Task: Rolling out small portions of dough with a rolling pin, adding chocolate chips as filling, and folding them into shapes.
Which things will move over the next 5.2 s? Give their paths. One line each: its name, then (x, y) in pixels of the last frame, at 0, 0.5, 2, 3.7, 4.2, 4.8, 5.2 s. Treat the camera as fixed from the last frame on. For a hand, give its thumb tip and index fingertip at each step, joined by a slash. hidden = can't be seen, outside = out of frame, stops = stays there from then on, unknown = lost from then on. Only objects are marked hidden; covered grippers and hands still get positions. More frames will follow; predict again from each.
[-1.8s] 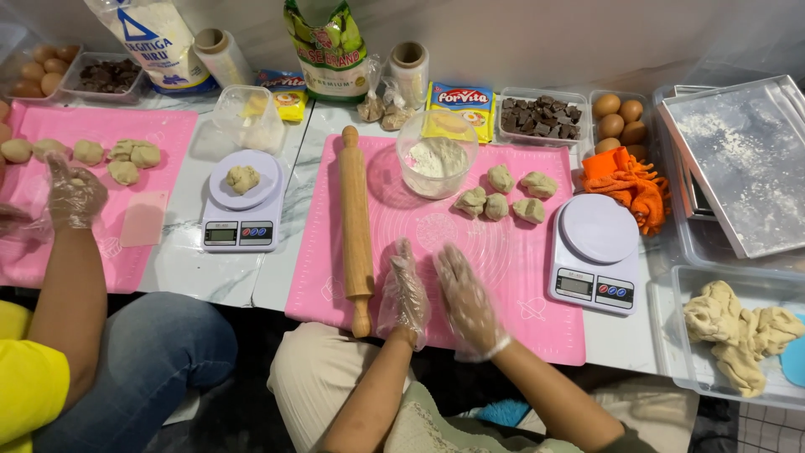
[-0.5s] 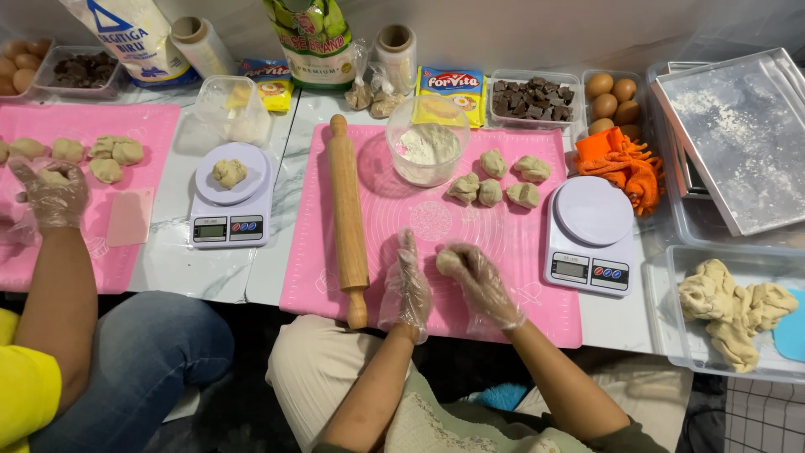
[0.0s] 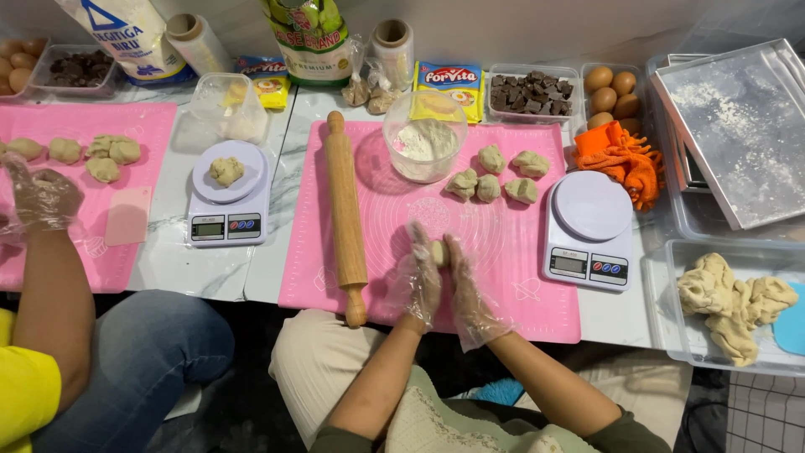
small dough ball: (439, 253) (437, 249) (449, 258) (451, 252) (453, 258) (453, 257) (454, 242)
left hand: (450, 267)/(443, 242) (387, 244)/(399, 215) (395, 248)/(403, 228) (429, 247)/(447, 225) (453, 268)/(449, 254) (439, 256)/(441, 251) (430, 253)/(442, 244)
right hand: (472, 251)/(452, 226) (432, 241)/(423, 246) (450, 254)/(450, 238) (480, 234)/(460, 209) (463, 260)/(454, 245) (467, 254)/(459, 235) (459, 257)/(448, 233)

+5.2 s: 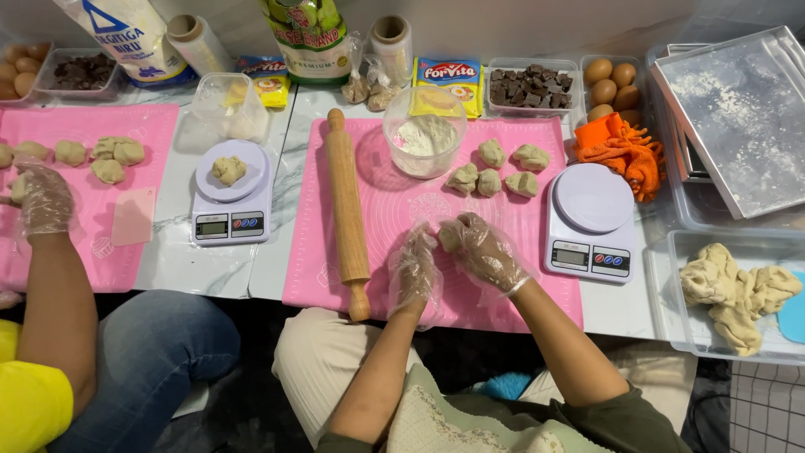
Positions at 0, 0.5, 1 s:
left hand: (426, 247)/(439, 238) (455, 245)/(464, 243) (400, 242)/(403, 211)
right hand: (456, 250)/(444, 226) (477, 238)/(458, 213) (450, 232)/(454, 216)

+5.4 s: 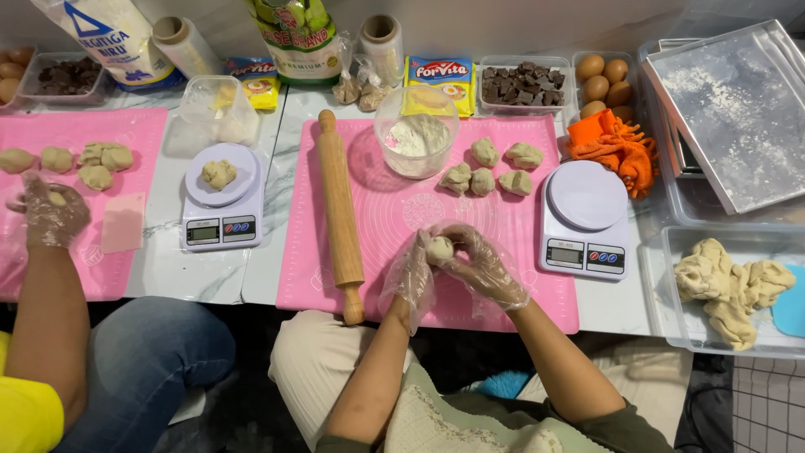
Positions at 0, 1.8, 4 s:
left hand: (416, 229)/(430, 226) (400, 259)/(417, 239) (433, 240)/(444, 243)
right hand: (433, 262)/(437, 231) (437, 248)/(452, 212) (436, 256)/(436, 222)

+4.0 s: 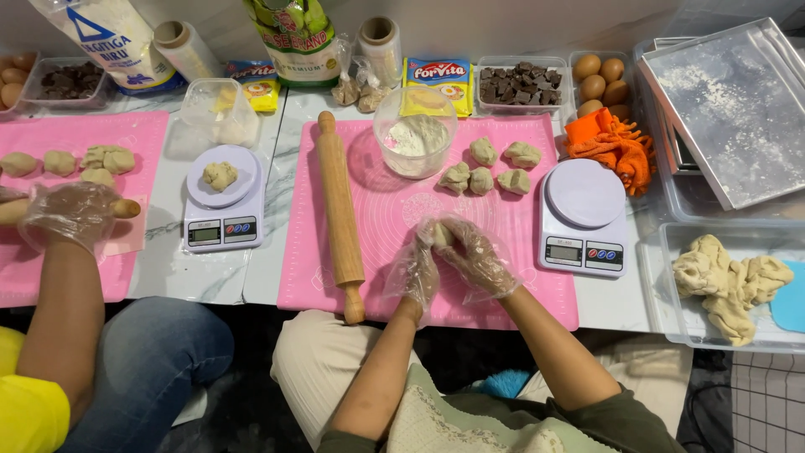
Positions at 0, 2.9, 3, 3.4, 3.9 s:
small dough ball: (439, 234) (436, 241) (432, 254) (442, 242) (444, 238)
left hand: (433, 237)/(444, 240) (393, 245)/(395, 219) (402, 250)/(400, 219) (390, 235)/(396, 212) (423, 242)/(436, 218)
right hand: (436, 252)/(436, 219) (431, 248)/(435, 225) (427, 267)/(427, 238) (445, 226)/(440, 235) (454, 227)/(448, 206)

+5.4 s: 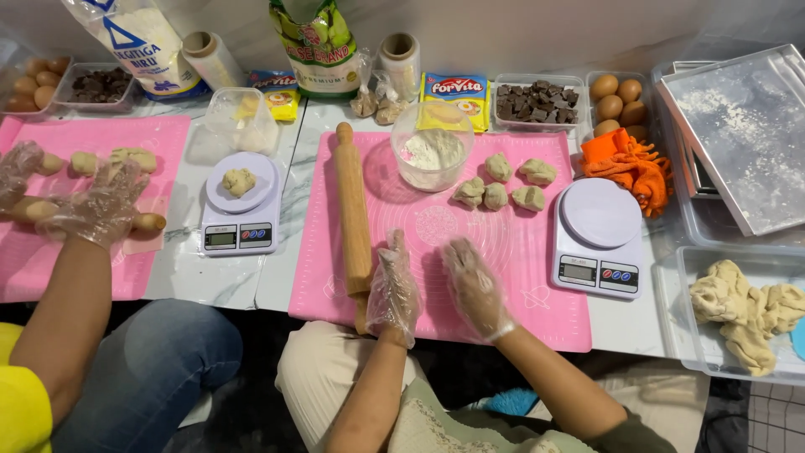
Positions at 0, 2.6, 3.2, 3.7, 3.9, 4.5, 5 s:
left hand: (405, 261)/(401, 229) (416, 262)/(432, 258) (430, 266)/(417, 242) (392, 256)/(398, 227) (396, 255)/(399, 225) (422, 265)/(405, 236) (428, 265)/(414, 237)
right hand: (449, 272)/(442, 249) (443, 249)/(438, 236) (456, 239)/(447, 218) (436, 261)/(441, 250) (449, 252)/(446, 241) (442, 290)/(454, 251) (440, 279)/(449, 248)

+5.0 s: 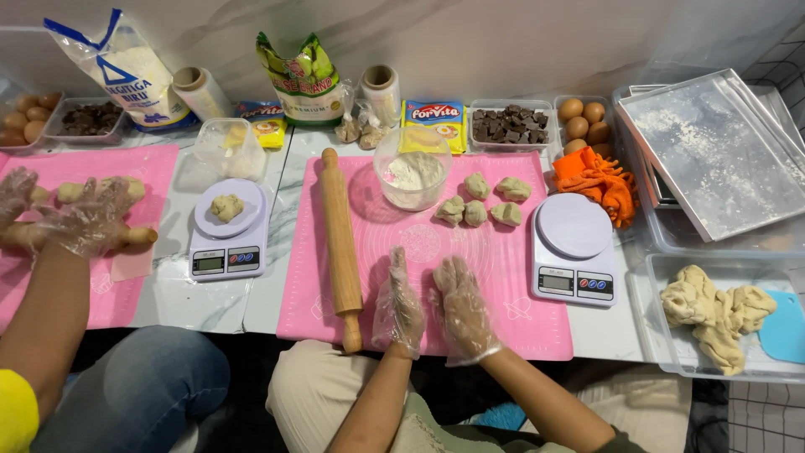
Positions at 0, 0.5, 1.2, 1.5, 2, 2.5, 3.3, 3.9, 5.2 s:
left hand: (415, 284)/(400, 257) (416, 281)/(403, 242) (417, 273)/(409, 247) (450, 288)/(440, 272) (411, 272)/(403, 255) (400, 269)/(417, 281) (404, 289)/(395, 252) (402, 267)/(415, 264) (441, 285)/(431, 266)
right hand: (426, 297)/(434, 266) (425, 286)/(432, 268) (417, 284)/(425, 267) (434, 270)/(434, 248) (428, 280)/(434, 256) (419, 282)/(422, 270) (432, 289)/(435, 286) (420, 287)/(430, 279) (454, 271)/(447, 261)

